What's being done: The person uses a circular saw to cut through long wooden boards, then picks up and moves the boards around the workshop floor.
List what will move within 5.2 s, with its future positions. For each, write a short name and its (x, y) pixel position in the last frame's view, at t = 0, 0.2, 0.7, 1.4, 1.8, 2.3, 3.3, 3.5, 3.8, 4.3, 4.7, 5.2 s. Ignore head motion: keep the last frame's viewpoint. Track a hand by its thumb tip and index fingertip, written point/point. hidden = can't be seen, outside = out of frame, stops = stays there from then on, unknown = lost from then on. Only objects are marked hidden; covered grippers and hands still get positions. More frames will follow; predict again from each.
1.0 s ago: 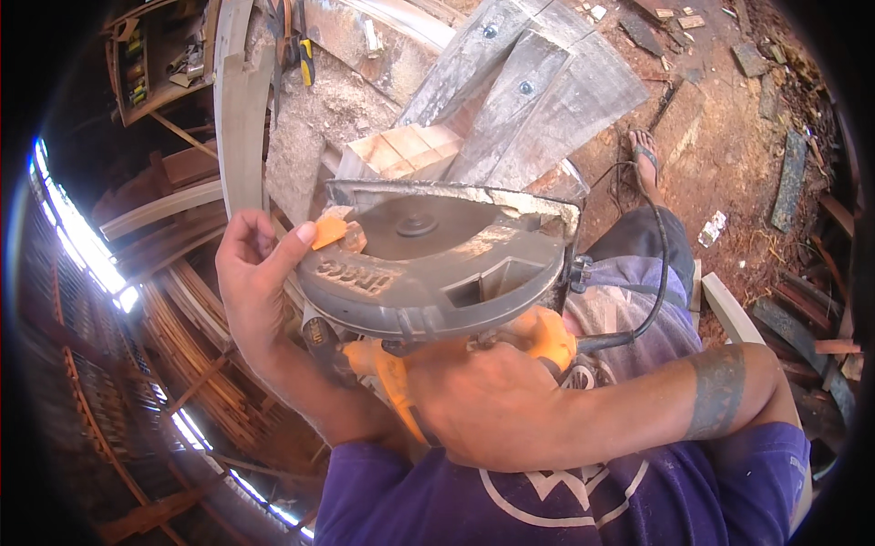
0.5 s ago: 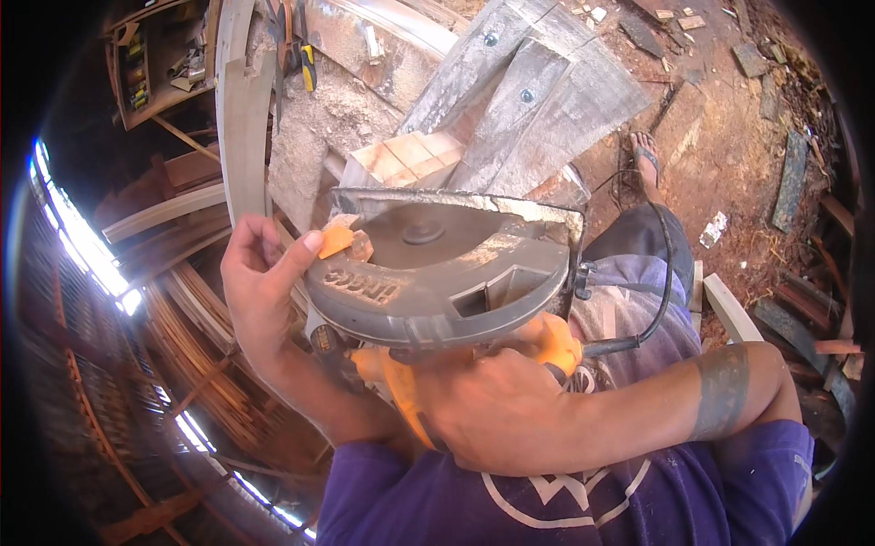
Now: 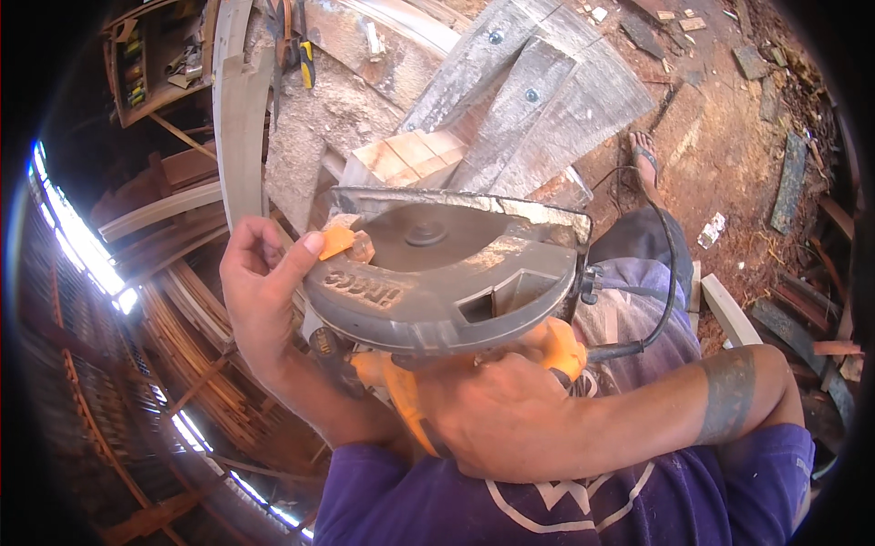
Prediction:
orange and grey circular saw: (444, 295) (442, 292) (438, 290) (429, 285) (420, 283) (411, 279) (390, 272) (387, 271) (385, 271) (380, 266) (376, 265) (370, 263)
right hand: (449, 421)/(452, 400) (447, 420)/(451, 400) (442, 421)/(446, 400) (437, 422)/(437, 399) (429, 417)/(431, 396) (413, 406)/(417, 387) (395, 395)/(397, 376) (392, 396)/(394, 375) (392, 396)/(394, 376) (385, 390)/(388, 373) (384, 390)/(384, 370) (380, 388)/(381, 369)

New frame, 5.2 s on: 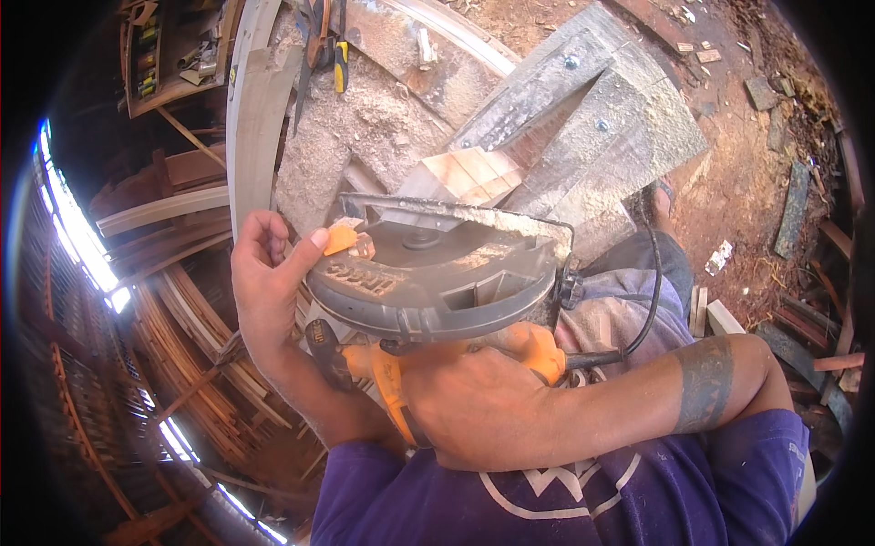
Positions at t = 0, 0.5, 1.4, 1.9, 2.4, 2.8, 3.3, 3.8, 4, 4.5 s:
orange and grey circular saw: (436, 288) (426, 287) (347, 268) (338, 403) (426, 401) (474, 338) (506, 382) (583, 414) (613, 424) (758, 301)
left hand: (321, 232)/(286, 237) (316, 234)/(285, 237) (270, 299)/(276, 298) (296, 443)/(295, 443) (389, 434)/(380, 433) (447, 365)/(440, 363) (467, 411)/(463, 411) (561, 422)/(549, 418) (595, 430)/(583, 426) (680, 373)/(676, 353)
right hand: (441, 425)/(441, 404) (433, 420)/(431, 398) (355, 366)/(359, 351) (402, 325)/(336, 286) (475, 202)/(411, 168) unknown

